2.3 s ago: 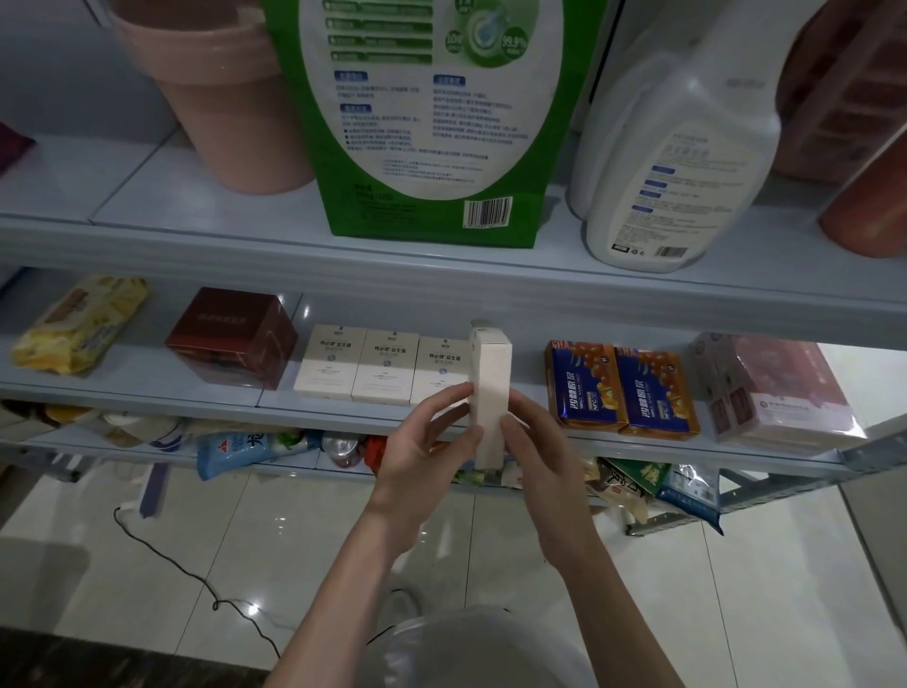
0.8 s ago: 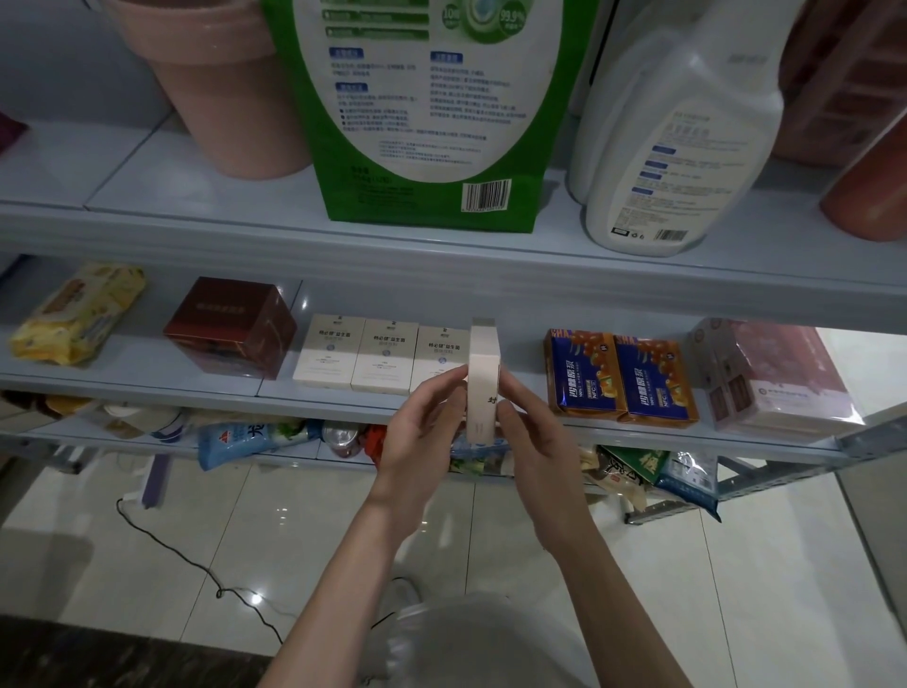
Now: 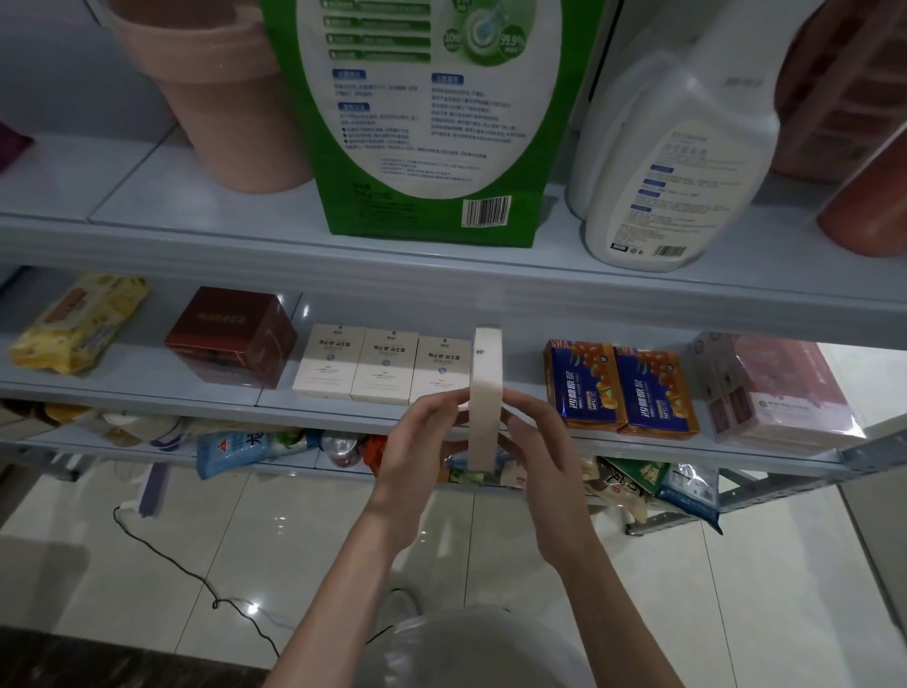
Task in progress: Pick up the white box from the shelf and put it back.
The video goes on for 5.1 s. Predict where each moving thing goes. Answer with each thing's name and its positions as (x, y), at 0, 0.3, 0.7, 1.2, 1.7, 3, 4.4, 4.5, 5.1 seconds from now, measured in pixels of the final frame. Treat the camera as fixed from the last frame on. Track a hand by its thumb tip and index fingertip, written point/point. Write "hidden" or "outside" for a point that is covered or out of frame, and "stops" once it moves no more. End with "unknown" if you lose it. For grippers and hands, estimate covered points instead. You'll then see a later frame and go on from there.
left hand: (446, 401)/(469, 390) (461, 404)/(472, 382) (469, 406)/(472, 380) (455, 405)/(471, 383) (450, 397)/(468, 381) (460, 405)/(473, 381) (455, 402)/(470, 379) (460, 402)/(473, 374) (469, 406)/(478, 373)

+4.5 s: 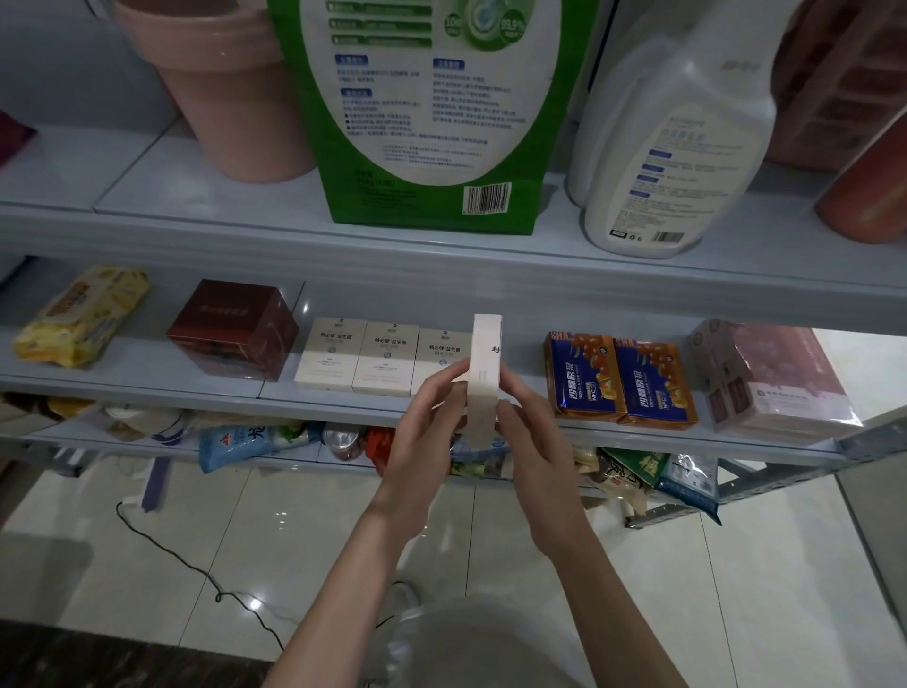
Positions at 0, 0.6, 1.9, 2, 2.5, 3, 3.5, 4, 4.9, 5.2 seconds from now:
small white carton: (483, 379) (486, 389) (496, 390) (498, 391) (510, 413) (502, 409) (500, 393) (497, 373) (498, 364) (497, 366)
left hand: (462, 389)/(474, 362) (470, 392)/(479, 360) (476, 422)/(478, 387) (480, 423)/(484, 390) (491, 457)/(488, 422) (489, 443)/(489, 412) (484, 433)/(487, 405) (477, 415)/(481, 384) (482, 383)/(483, 367) (434, 402)/(437, 384)
right hand: (503, 405)/(496, 366) (501, 407)/(499, 368) (535, 419)/(527, 391) (535, 427)/(526, 401) (525, 466)/(533, 425) (521, 455)/(521, 421) (521, 437)/(521, 410) (518, 403)/(516, 376) (523, 386)/(521, 373) (525, 415)/(525, 395)

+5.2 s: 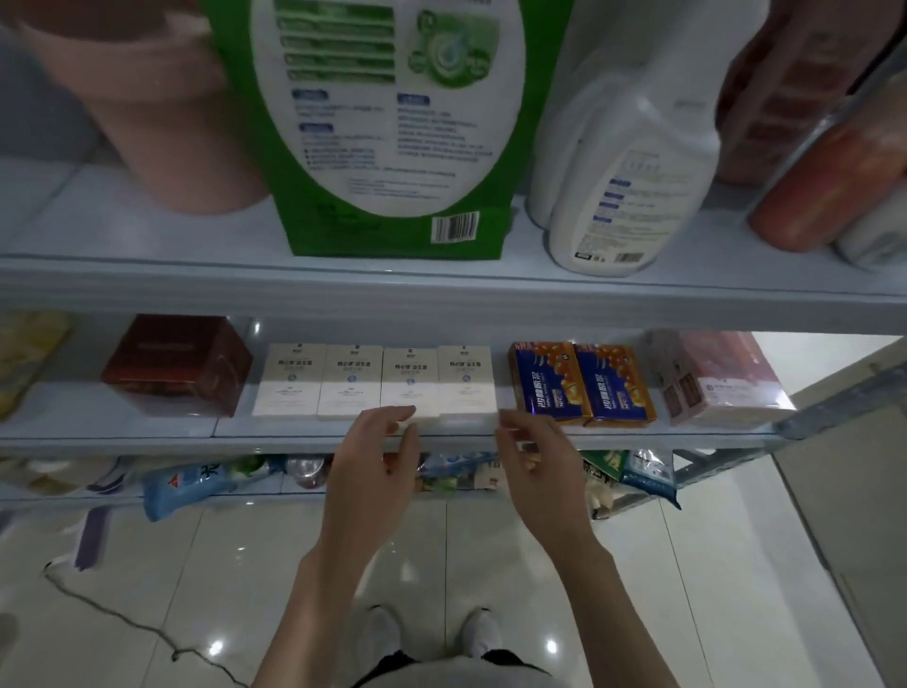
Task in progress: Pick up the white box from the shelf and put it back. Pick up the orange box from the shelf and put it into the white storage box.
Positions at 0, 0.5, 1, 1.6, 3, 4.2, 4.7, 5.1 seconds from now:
orange and blue box: (548, 382) (548, 382) (548, 382) (548, 382) (554, 435) (578, 425) stops
left hand: (410, 430)/(412, 411) (352, 511)/(358, 486) (443, 495)/(451, 474) (565, 472)/(559, 454) (540, 449)/(520, 442) (556, 448)/(535, 421) (570, 455)/(540, 423) (560, 456)/(532, 426)
right hand: (502, 433)/(500, 413) (469, 493)/(464, 469) (577, 494)/(570, 470) (659, 484)/(649, 464) (585, 454)/(585, 445) (633, 449)/(639, 413) (634, 458)/(635, 427) (637, 462)/(636, 429)

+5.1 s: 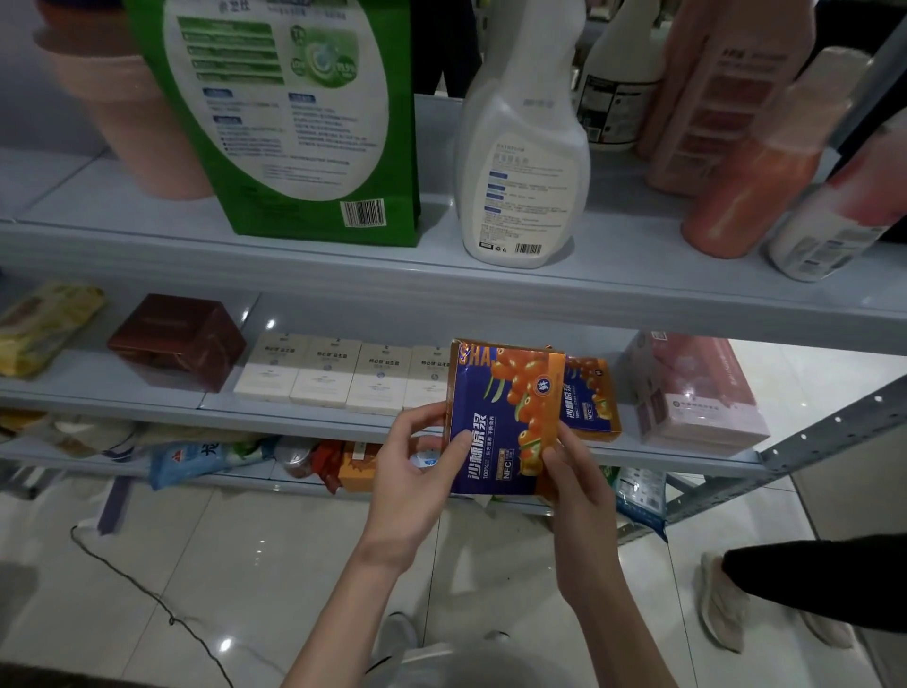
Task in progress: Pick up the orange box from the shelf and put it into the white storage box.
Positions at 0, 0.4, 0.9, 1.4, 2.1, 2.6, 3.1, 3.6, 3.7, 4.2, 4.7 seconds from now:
orange and blue box: (505, 420) (469, 416) (498, 410) (509, 413) (488, 411) (489, 417) (502, 432) (488, 427) (483, 425) (492, 406) (497, 413)
left hand: (462, 433)/(444, 405) (437, 430)/(431, 409) (430, 423)/(446, 401) (444, 413)/(454, 406) (421, 418)/(440, 412) (454, 424)/(470, 407) (484, 462)/(476, 410) (479, 446)/(469, 408) (471, 439)/(466, 405) (460, 412)/(481, 395) (471, 406)/(482, 389)
right hand: (548, 452)/(553, 420) (513, 455)/(526, 415) (547, 443)/(549, 418) (571, 436)/(557, 413) (552, 430)/(536, 430) (536, 458)/(523, 425) (516, 450)/(515, 418) (507, 456)/(506, 417) (506, 455)/(505, 411) (520, 442)/(509, 403) (527, 433)/(515, 400)

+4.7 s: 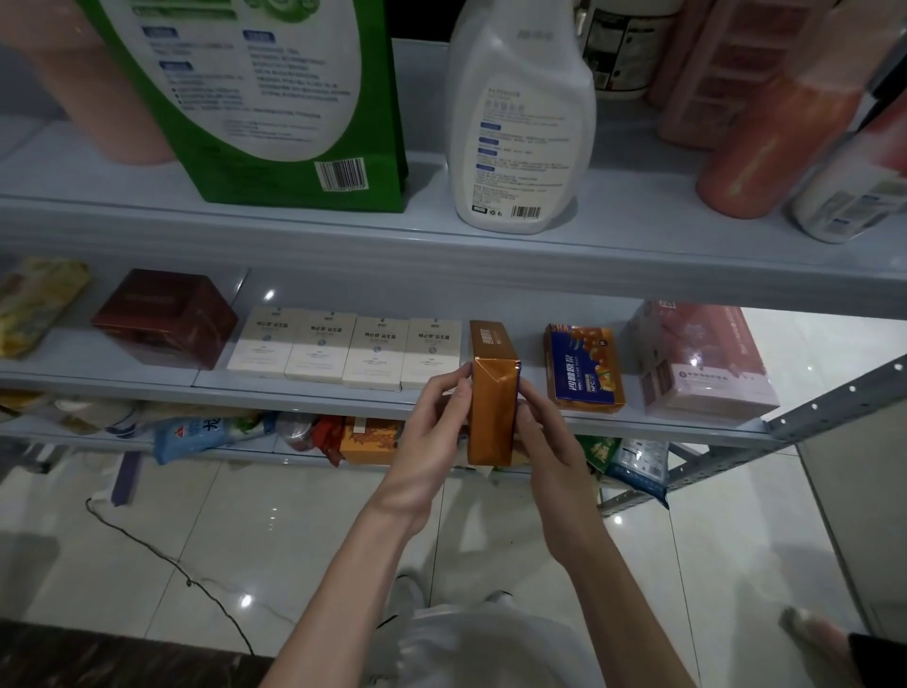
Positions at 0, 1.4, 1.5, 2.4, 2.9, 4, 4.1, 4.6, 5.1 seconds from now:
left hand: (466, 384)/(478, 365) (452, 405)/(434, 371) (453, 406)/(434, 372) (462, 405)/(433, 366) (443, 393)/(423, 364) (429, 380)/(445, 357) (422, 390)/(442, 367) (443, 389)/(447, 364) (481, 417)/(471, 367)
right hand: (525, 412)/(513, 376) (534, 413)/(535, 390) (533, 420)/(537, 392) (535, 417)/(543, 378) (526, 420)/(538, 385) (557, 407)/(549, 375) (548, 405)/(543, 375) (538, 422)/(544, 388) (517, 413)/(507, 384)

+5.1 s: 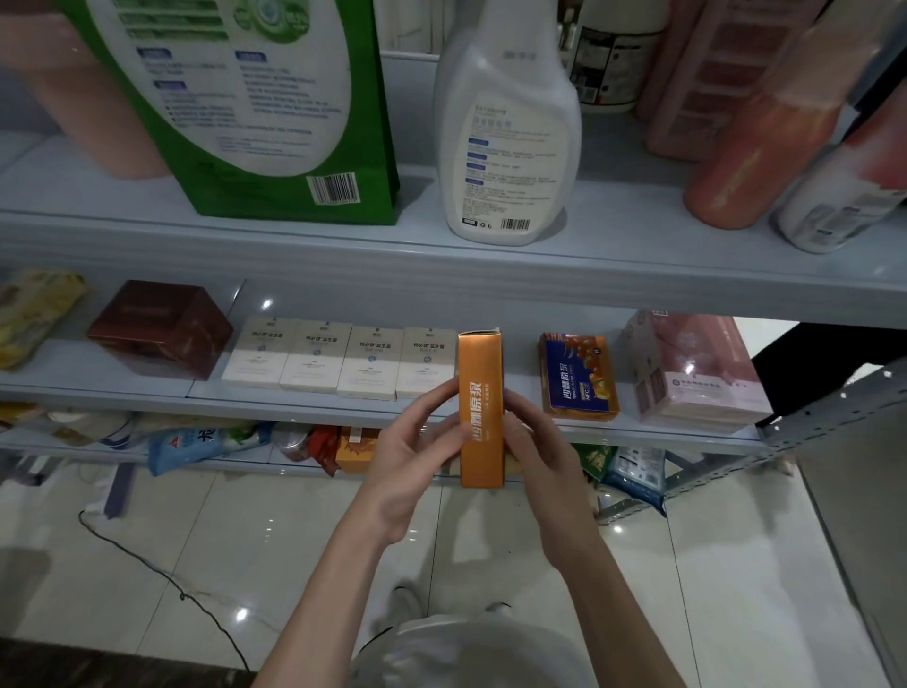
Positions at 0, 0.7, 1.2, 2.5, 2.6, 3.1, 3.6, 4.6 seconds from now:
orange and blue box: (480, 407) (481, 408) (492, 387) (498, 391) (497, 400) (498, 413) (483, 399) (512, 397)
left hand: (473, 426)/(464, 376) (475, 431)/(463, 379) (455, 402)/(471, 377) (462, 405)/(474, 414) (466, 407)/(475, 387) (470, 414)/(472, 377) (467, 403)/(468, 373) (488, 412)/(487, 382)
right hand: (509, 423)/(499, 394) (499, 432)/(503, 395) (521, 422)/(505, 391) (537, 414)/(518, 389) (532, 410)/(520, 378) (526, 422)/(515, 382) (522, 425)/(506, 395) (539, 410)/(533, 380)

